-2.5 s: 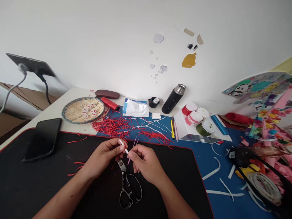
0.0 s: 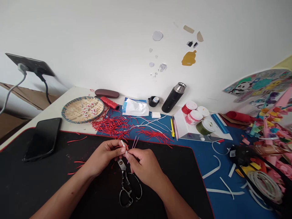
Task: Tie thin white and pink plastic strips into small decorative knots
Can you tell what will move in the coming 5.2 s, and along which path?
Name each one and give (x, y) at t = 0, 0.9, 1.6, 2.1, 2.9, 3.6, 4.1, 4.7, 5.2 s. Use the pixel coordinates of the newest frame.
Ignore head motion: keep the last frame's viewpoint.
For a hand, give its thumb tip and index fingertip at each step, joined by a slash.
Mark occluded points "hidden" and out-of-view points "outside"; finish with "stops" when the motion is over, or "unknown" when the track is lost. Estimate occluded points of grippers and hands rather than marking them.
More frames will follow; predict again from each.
pink tweezers: (134, 147) (132, 150) (132, 146) (125, 151) (135, 145) (141, 141) (141, 142) (142, 144) (140, 153)
white plastic strip knot with red cord: (125, 147) (120, 142) (121, 142) (119, 140) (120, 141) (122, 145) (123, 144) (121, 143) (121, 142)
left hand: (129, 150)/(126, 152) (122, 140)/(123, 144) (123, 140)/(122, 143) (122, 138)/(123, 140) (122, 139)/(122, 141) (124, 143)/(126, 143) (126, 142)/(127, 142) (123, 141)/(125, 141) (122, 142)/(123, 142)
right hand: (126, 153)/(128, 167) (131, 151)/(129, 147) (133, 157)/(131, 158) (127, 159)/(123, 161) (139, 139)/(139, 141) (139, 140)/(138, 139) (138, 140)/(137, 140) (133, 146)/(131, 143) (130, 152)/(126, 147)

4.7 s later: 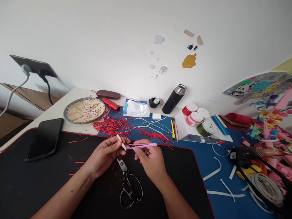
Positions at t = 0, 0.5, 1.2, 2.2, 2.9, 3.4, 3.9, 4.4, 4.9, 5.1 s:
pink tweezers: (143, 145) (141, 154) (140, 157) (139, 157) (139, 156) (140, 151) (140, 154) (141, 154) (141, 158) (141, 159)
right hand: (134, 147)/(132, 144) (132, 153)/(128, 148) (129, 156)/(126, 152) (129, 157)/(126, 154) (130, 155)/(126, 151) (131, 152)/(128, 147) (129, 154)/(127, 148) (129, 154)/(127, 149) (129, 155)/(126, 151) (128, 156)/(126, 152)

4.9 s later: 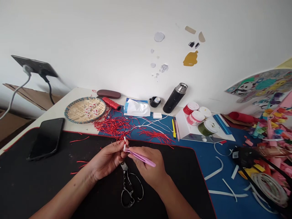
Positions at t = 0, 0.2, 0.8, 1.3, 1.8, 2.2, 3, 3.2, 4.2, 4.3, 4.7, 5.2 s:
pink tweezers: (141, 158) (141, 158) (141, 159) (141, 153) (140, 150) (138, 149) (136, 148) (135, 148) (128, 153) (128, 153) (128, 158) (132, 168)
white plastic strip knot with red cord: (125, 145) (125, 145) (126, 145) (125, 146) (126, 151) (127, 152) (125, 152) (124, 151) (120, 147) stops
left hand: (126, 144)/(127, 144) (127, 145)/(128, 144) (127, 145)/(128, 144) (127, 145)/(128, 147) (129, 150)/(127, 156) (130, 153)/(128, 158) (130, 161)/(129, 162) (130, 159)/(128, 159) (123, 149)/(126, 148) (123, 148)/(127, 147) (124, 148)/(128, 146) (125, 154)/(129, 147)
right hand: (130, 155)/(126, 151) (129, 156)/(126, 151) (129, 156)/(126, 152) (130, 153)/(126, 153) (128, 155)/(128, 160) (128, 153)/(132, 160) (126, 155)/(133, 161) (127, 152)/(131, 161) (129, 154)/(126, 156) (129, 155)/(125, 157) (127, 160)/(127, 168) (125, 163)/(126, 169)

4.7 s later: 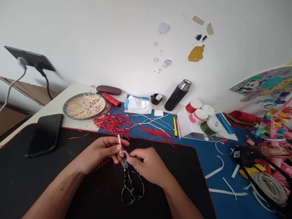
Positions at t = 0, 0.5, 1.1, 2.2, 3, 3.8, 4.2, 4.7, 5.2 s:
pink tweezers: (129, 156) (133, 166) (133, 168) (137, 153) (139, 145) (137, 147) (136, 148) (135, 146) (133, 144)
white plastic strip knot with red cord: (120, 145) (121, 147) (120, 147) (125, 145) (126, 148) (126, 153) (126, 154) (126, 153) (123, 148)
left hand: (124, 147)/(129, 145) (126, 152)/(129, 146) (125, 151)/(128, 148) (129, 147)/(131, 144) (131, 151)/(129, 149) (130, 157)/(129, 154) (130, 159)/(128, 157) (129, 158)/(128, 155) (128, 152)/(126, 149)
right hand: (127, 159)/(128, 166) (125, 161)/(126, 167) (124, 159)/(125, 167) (132, 151)/(126, 151) (131, 151)/(129, 154) (128, 153)/(132, 157) (127, 154)/(132, 159) (128, 151)/(131, 160) (136, 145)/(134, 143)

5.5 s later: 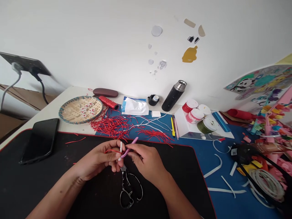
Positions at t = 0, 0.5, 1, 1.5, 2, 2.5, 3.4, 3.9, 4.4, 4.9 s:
pink tweezers: (130, 147) (127, 153) (129, 160) (129, 168) (127, 171) (129, 163) (134, 155) stops
white plastic strip knot with red cord: (120, 150) (120, 148) (120, 146) (120, 148) (120, 148) (119, 145) (122, 143) (124, 145) (125, 145) (126, 148)
left hand: (124, 155)/(124, 152) (122, 151)/(123, 148) (122, 149)/(123, 146) (125, 150)/(124, 148) (124, 150)/(124, 149) (122, 145)/(121, 144) (125, 143)/(122, 144) (128, 144)/(125, 147) (127, 145)/(124, 148) (129, 147)/(127, 151)
right hand: (129, 153)/(123, 148) (127, 154)/(122, 157) (126, 156)/(122, 161) (125, 159)/(122, 166) (122, 160)/(123, 168) (126, 155)/(124, 161) (134, 147)/(131, 150) (130, 150)/(128, 153) (131, 150)/(127, 151) (130, 151)/(128, 153)

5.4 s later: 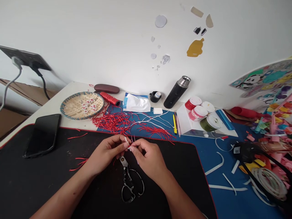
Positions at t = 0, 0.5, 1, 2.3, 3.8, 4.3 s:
pink tweezers: (134, 146) (136, 152) (136, 152) (136, 154) (137, 154) (134, 144)
right hand: (132, 148)/(130, 149) (134, 145)/(132, 148) (133, 146)/(131, 149) (132, 148)/(130, 151) (132, 147)/(130, 142) (127, 152)/(126, 153)

